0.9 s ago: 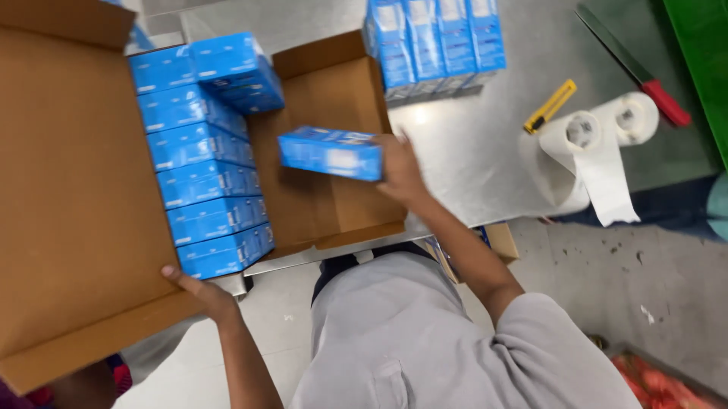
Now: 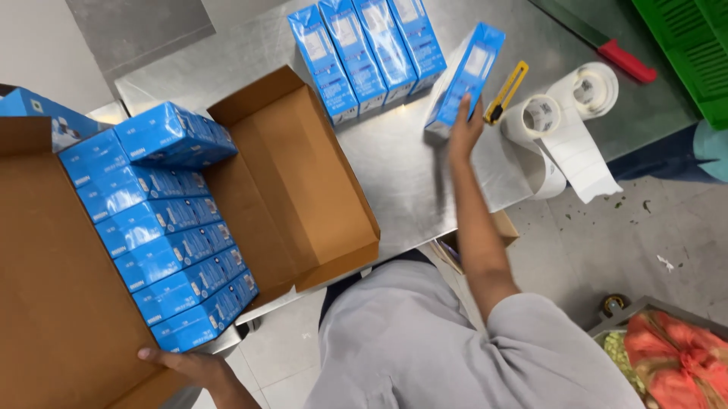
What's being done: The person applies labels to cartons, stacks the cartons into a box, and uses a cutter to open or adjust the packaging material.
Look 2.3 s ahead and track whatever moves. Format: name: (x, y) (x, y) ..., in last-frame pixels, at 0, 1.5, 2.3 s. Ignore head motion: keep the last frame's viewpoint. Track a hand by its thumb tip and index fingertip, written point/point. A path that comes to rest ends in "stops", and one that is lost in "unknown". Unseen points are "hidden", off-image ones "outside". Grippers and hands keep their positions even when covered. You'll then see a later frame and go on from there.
blue carton: (466, 80) (428, 61) (428, 61)
blue carton: (174, 136) (299, 175) (443, 126)
left hand: (142, 360)/(146, 323) (146, 387)/(150, 352) (139, 382)/(149, 341)
right hand: (466, 96)/(470, 88) (332, 196)/(334, 159) (423, 147)/(448, 140)

